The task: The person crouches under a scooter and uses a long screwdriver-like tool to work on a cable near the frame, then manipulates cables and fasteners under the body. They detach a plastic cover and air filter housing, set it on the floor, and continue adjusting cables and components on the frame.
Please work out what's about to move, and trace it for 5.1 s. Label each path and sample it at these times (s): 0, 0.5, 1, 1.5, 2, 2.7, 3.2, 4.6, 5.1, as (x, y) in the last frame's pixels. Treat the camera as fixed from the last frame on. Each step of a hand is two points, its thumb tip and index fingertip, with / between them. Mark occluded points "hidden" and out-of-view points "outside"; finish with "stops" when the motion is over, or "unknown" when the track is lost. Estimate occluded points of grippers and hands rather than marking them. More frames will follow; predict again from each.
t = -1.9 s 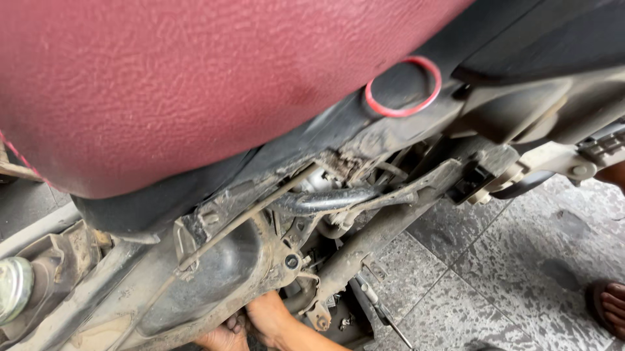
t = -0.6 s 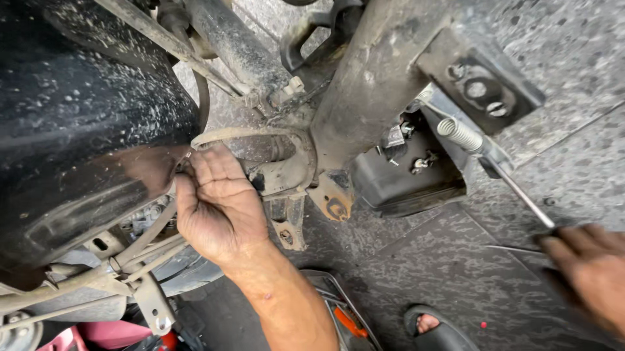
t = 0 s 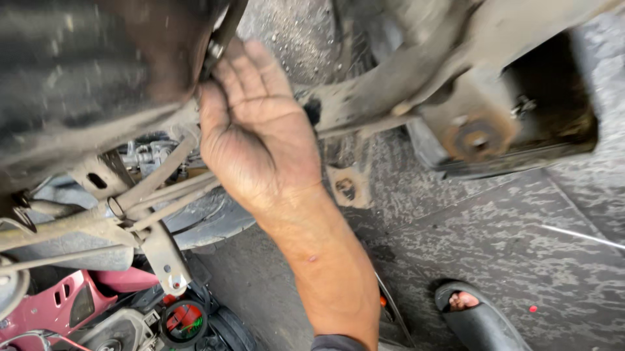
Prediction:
yellow-handled screwdriver: (601, 240) (368, 163) (317, 131) (321, 145) (268, 119) outside outside stops
left hand: (195, 84)/(207, 65) (226, 84)/(222, 65) (239, 85)/(230, 80) (234, 83)/(224, 66) (221, 75)/(214, 44) (218, 77)/(229, 54) (189, 85)/(210, 52) (197, 77)/(227, 91) (201, 82)/(229, 102)
right hand: (265, 90)/(250, 69) (403, 191)/(381, 136) (352, 161)/(331, 122) (346, 167)/(334, 133) (323, 164)/(295, 118) (612, 282)/(595, 249) (274, 151)/(268, 121) (225, 52)/(232, 91) (218, 56)/(229, 97)

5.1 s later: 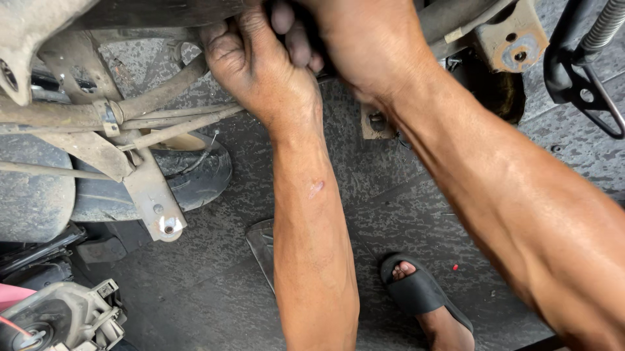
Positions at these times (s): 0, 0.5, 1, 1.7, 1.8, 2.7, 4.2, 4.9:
dusty black fuel tank: (146, 12) (146, 12) (146, 12) (146, 12) (146, 12) (146, 12) outside outside
left hand: outside/(271, 25) (234, 0)/(253, 14) (249, 12)/(253, 6) (208, 18)/outside (210, 14)/outside unknown
right hand: outside/(283, 15) outside (391, 160)/(373, 112) (431, 188)/(416, 164) (431, 190)/(415, 166) outside outside outside

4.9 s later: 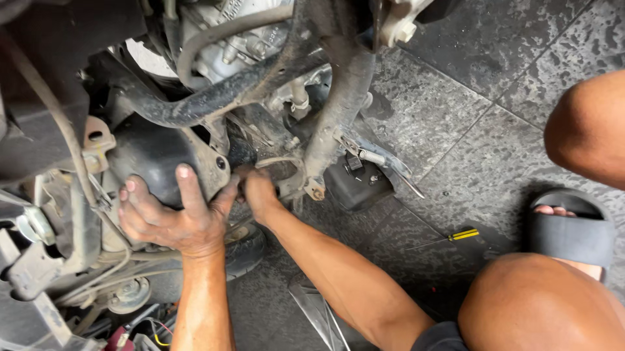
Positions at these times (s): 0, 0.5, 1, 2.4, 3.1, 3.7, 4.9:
dusty black fuel tank: (151, 175) (129, 178) (139, 167) (136, 189) stops
round metal fuel cap: (35, 225) (35, 225) (35, 225) (35, 225) (11, 165) (0, 151) hidden
dusty curved fuel hose: (276, 161) (276, 153) (273, 150) hidden (239, 152) stops
left hand: (237, 180)/(180, 166) (220, 185)/(169, 167) (210, 192)/(172, 167) (238, 208)/(240, 198) (254, 216)/(258, 207) (223, 196)/(229, 183) (314, 208)/(320, 202)
right hand: (242, 172)/(233, 174) (247, 168)/(239, 174) (253, 171)/(248, 170) (180, 211)/(179, 190) (44, 183)/(14, 134) (43, 170)/(17, 118) (46, 178)/(23, 129)

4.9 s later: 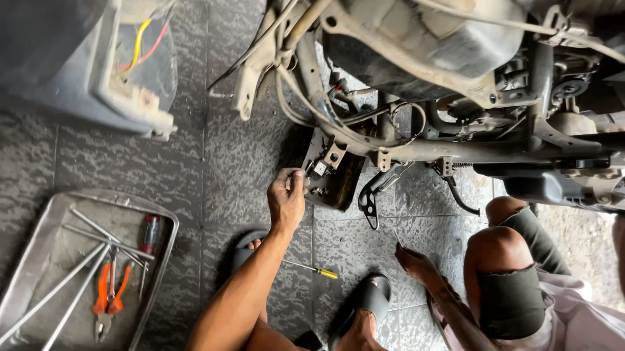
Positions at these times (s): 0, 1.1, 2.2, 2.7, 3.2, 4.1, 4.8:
dusty black fuel tank: (430, 39) (430, 39) (430, 21) (436, 18) (421, 21) (424, 20) (425, 26)
round metal fuel cap: hidden hidden (455, 131) (440, 133) (415, 121) (418, 119) (435, 121)
left hand: (300, 171)/(304, 172) (328, 250)/(328, 242) (316, 11)/(317, 22) (315, 18)/(322, 38) (292, 7)/(292, 29) (310, 26)/(317, 45) (302, 13)/(313, 38)
right hand: (582, 44)/(585, 16) (449, 274)/(433, 277) (474, 101)/(456, 104) (461, 102)/(444, 102) (440, 90)/(411, 98) (438, 91)/(416, 96) (461, 92)/(445, 91)

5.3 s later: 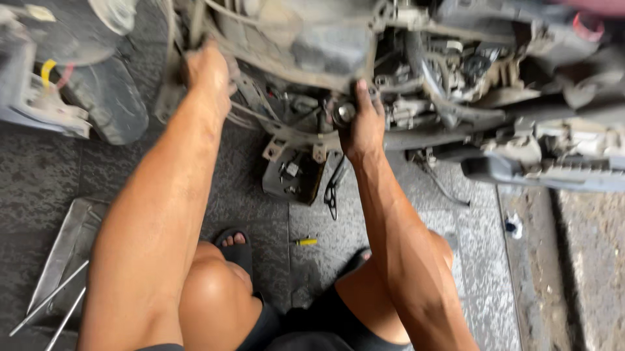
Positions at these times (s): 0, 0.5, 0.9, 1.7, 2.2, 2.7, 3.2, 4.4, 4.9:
dusty black fuel tank: (293, 39) (301, 82) (294, 65) (296, 57) (302, 43) (318, 36) (318, 51) (302, 57) (309, 56)
round metal fuel cap: (345, 112) (337, 114) (338, 116) (337, 126) (345, 122) (364, 117) (367, 119) (350, 149) (334, 167)
left hand: (210, 34)/(229, 55) (202, 39)/(202, 40) (190, 35)/(205, 50) (202, 33)/(213, 48) (218, 29)/(237, 59) (239, 31)/(254, 63) (242, 53)/(259, 81) (229, 66)/(244, 92) outside
right hand: (363, 81)/(355, 84) (355, 84)/(343, 88) (354, 88)/(344, 92) (354, 97)/(344, 101) (364, 95)/(354, 98) (384, 88)/(372, 87) (382, 88)/(374, 90) (357, 120)/(349, 123) (323, 141)/(322, 155)

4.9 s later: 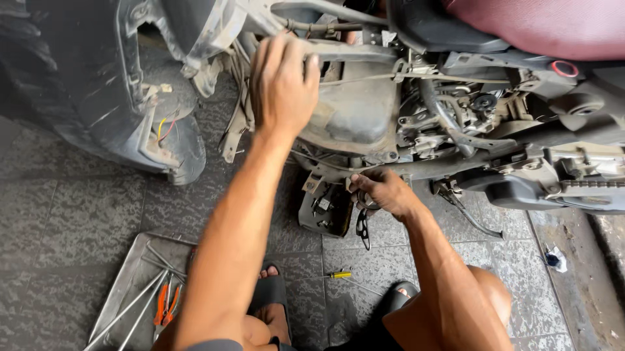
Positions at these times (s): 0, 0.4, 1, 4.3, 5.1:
dusty black fuel tank: (347, 107) (340, 102) (339, 98) (339, 84) (331, 82)
round metal fuel cap: (367, 197) (342, 169) (340, 160) hidden hidden
left hand: (315, 52)/(309, 51) (344, 35)/(312, 40) (335, 47)/(301, 51) unknown
right hand: (356, 175)/(354, 188) (359, 134)/(335, 153) (361, 128)/(335, 147) (323, 114)/(327, 80) (330, 52)/(346, 29)

